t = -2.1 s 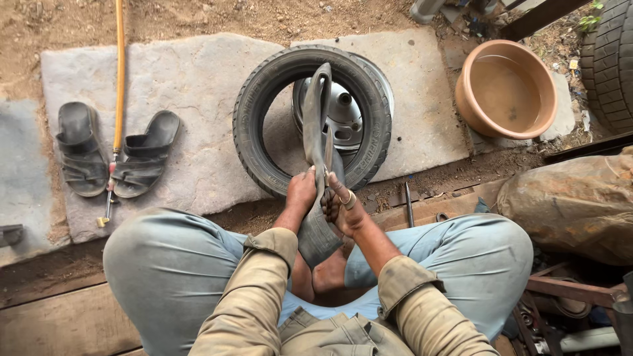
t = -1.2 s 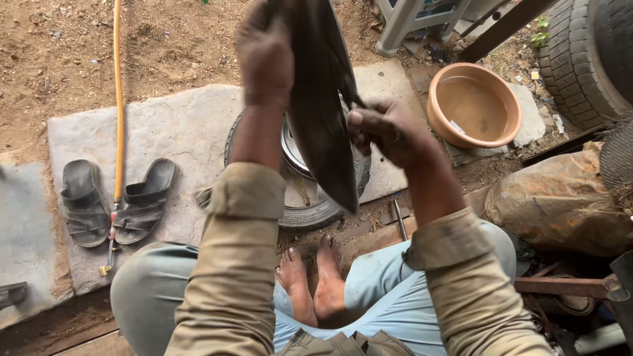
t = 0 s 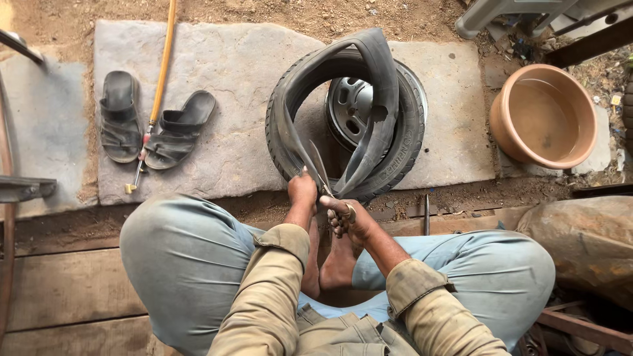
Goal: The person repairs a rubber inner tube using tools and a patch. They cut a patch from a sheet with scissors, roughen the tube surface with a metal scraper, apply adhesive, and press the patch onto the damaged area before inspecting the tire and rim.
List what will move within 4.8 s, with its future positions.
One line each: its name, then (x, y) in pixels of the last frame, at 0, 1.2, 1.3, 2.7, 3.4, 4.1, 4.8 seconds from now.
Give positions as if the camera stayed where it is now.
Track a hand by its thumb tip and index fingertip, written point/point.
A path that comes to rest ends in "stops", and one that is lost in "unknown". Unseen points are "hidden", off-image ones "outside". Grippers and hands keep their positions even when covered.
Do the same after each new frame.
grey rubber inner tube: (336, 117) (336, 122) (338, 121) (343, 133) (344, 133) (346, 139) (340, 144)
metal scissors: (325, 188) (332, 186) (333, 186) (339, 194) (341, 195) (346, 187) (345, 189)
left hand: (306, 168)/(311, 179) (321, 179)/(313, 189) (316, 174)/(307, 184) (317, 165)/(316, 177) (324, 173)/(320, 181) (333, 181)/(327, 186) (325, 181)/(320, 187)
right hand: (325, 199)/(333, 214) (329, 195)/(336, 207) (329, 199)/(336, 210) (337, 207)/(343, 219) (336, 209)/(343, 220) (344, 196)/(347, 212) (341, 199)/(353, 213)

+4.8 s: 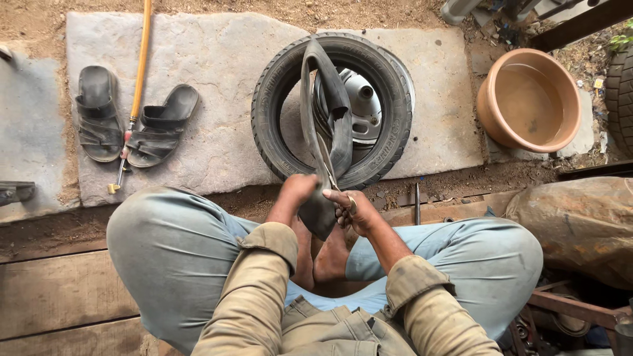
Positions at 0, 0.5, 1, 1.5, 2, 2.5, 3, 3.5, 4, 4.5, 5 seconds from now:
grey rubber inner tube: (326, 133) (319, 138) (323, 145) (327, 148) (331, 152) (330, 155) (329, 155) (323, 166) (323, 168) (351, 99) (349, 111)
metal scissors: (331, 180) (333, 183) (332, 178) (333, 176) (338, 174) (338, 169) (343, 170) (346, 168) (347, 170) (375, 63) (330, 166)
left hand: (312, 172)/(308, 178) (300, 142)/(306, 154) (307, 152)/(307, 164) (313, 156)/(314, 165) (319, 161)/(317, 170) (322, 166)/(319, 174) (317, 160)/(306, 170) (312, 152)/(310, 157) (316, 156)/(319, 158) (345, 45)/(347, 36) (296, 148)/(301, 152)
right hand: (328, 191)/(340, 204) (334, 197)/(334, 211) (332, 192)/(330, 207) (331, 186)/(325, 201) (334, 186)/(322, 195) (336, 183)/(323, 192) (338, 182)/(324, 188) (350, 185)/(319, 190) (352, 186)/(323, 184) (371, 105)/(359, 106) (328, 190)/(345, 175)

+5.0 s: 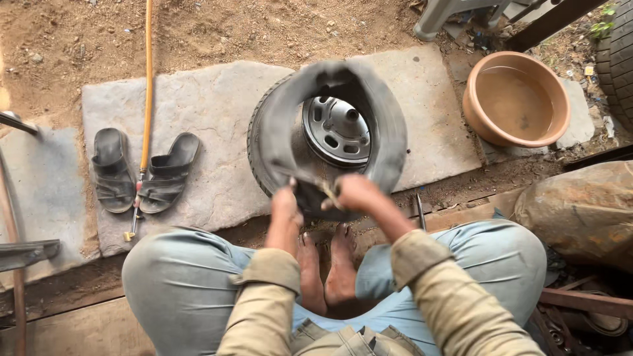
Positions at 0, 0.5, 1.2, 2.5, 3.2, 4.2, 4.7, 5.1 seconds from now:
grey rubber inner tube: (334, 133) (339, 136) (347, 140) (351, 146) (350, 157) (353, 170) (357, 172) (356, 175)
metal scissors: (321, 187) (320, 183) (323, 187) (329, 196) (333, 204) (338, 203) (343, 204) (345, 202)
left hand: (290, 174)/(295, 177) (307, 185)/(305, 188) (315, 193)/(321, 192) (326, 207)/(327, 209) (315, 181)/(317, 199) (323, 190)/(330, 204) (327, 195)/(333, 208) (329, 198)/(337, 212)
right hand: (322, 210)/(337, 194) (334, 203)/(344, 191) (326, 194)/(328, 217) (330, 203)/(334, 219) (336, 213)/(333, 233) (339, 209)/(334, 229) (339, 210)/(338, 228) (345, 207)/(339, 222)

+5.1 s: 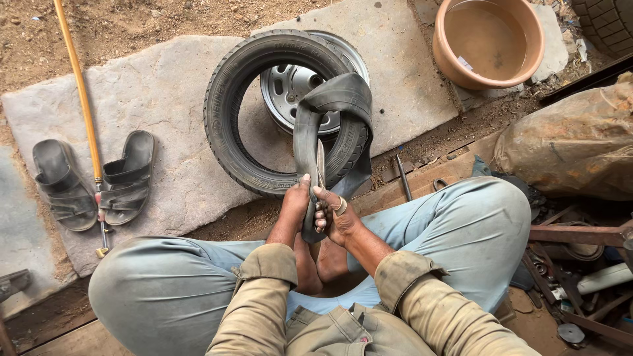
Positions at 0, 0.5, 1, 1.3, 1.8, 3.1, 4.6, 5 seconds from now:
grey rubber inner tube: (329, 146) (328, 149) (328, 152) (329, 159) (327, 161) (322, 171) (330, 181) (329, 184)
metal scissors: (320, 180) (319, 186) (321, 190) (321, 191) (325, 184) (319, 192) (335, 179) (336, 178)
left hand: (306, 176)/(316, 188) (299, 180)/(282, 180) (295, 161)/(299, 178) (294, 162)/(300, 178) (306, 161)/(312, 171) (304, 161)/(293, 166) (314, 179)/(320, 183) (314, 183)/(320, 185)
right hand: (320, 186)/(317, 201) (315, 196)/(317, 210) (323, 201)/(313, 224) (324, 201)/(318, 222) (329, 193)/(320, 216) (317, 206)/(319, 220) (342, 182)/(328, 207) (351, 177)/(328, 201)

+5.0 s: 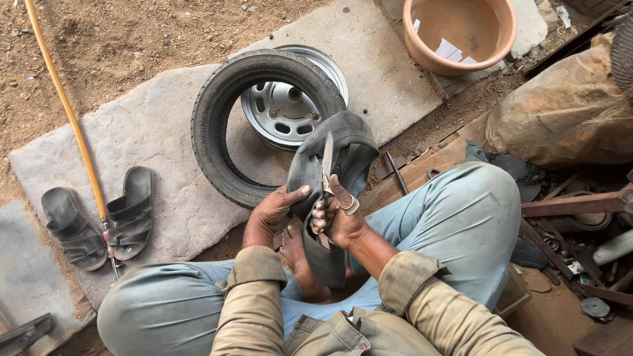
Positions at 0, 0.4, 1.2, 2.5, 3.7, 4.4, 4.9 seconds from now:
grey rubber inner tube: (326, 186) (326, 192) (234, 162) (127, 175) (133, 165) stops
black scooter tire: (270, 131) (270, 131) (270, 131) (270, 131) (271, 121) (284, 95) (282, 95)
left hand: (307, 188)/(315, 189) (303, 187)/(311, 184) (199, 124)/(207, 103) (90, 156)/(46, 172) (186, 129)/(201, 143) (217, 100)/(208, 116) (200, 92)/(212, 109)
right hand: (339, 177)/(322, 203) (333, 175)/(327, 195) (489, 129)/(496, 136) (341, 158)/(345, 143) (320, 75)/(324, 94) (351, 58)/(356, 67) (346, 53)/(343, 68)

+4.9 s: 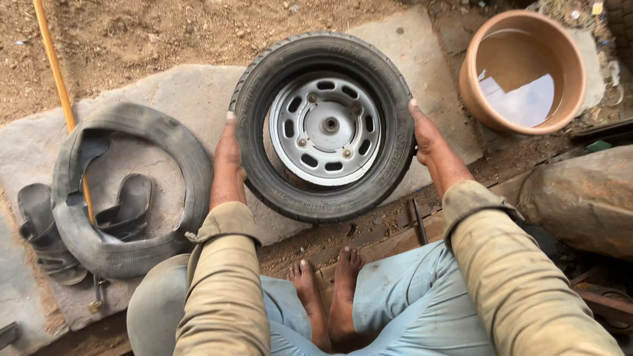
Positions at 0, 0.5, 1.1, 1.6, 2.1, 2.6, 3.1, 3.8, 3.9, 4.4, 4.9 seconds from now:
black scooter tire: (322, 127) (331, 65) (335, 123) (328, 128) (326, 123) (323, 67) (343, 89) (373, 115) (380, 117) (400, 115) (401, 111)
left hand: (228, 111)/(236, 124) (126, 70)/(179, 39) (258, 124)/(254, 117) (244, 115)/(238, 120) (234, 108)/(245, 117) (196, 73)/(207, 83) (215, 80)/(222, 74) (254, 136)/(231, 99) (260, 136)/(234, 97) (295, 132)/(258, 93) (308, 125)/(270, 65)
right hand: (413, 99)/(400, 107) (518, 38)/(484, 20) (416, 119)/(417, 112) (425, 107)/(420, 114) (427, 103)/(411, 118) (463, 58)/(435, 53) (485, 83)/(484, 82) (365, 65)/(303, 61) (352, 71)/(294, 70) (287, 130)/(268, 125) (324, 104)/(287, 95)

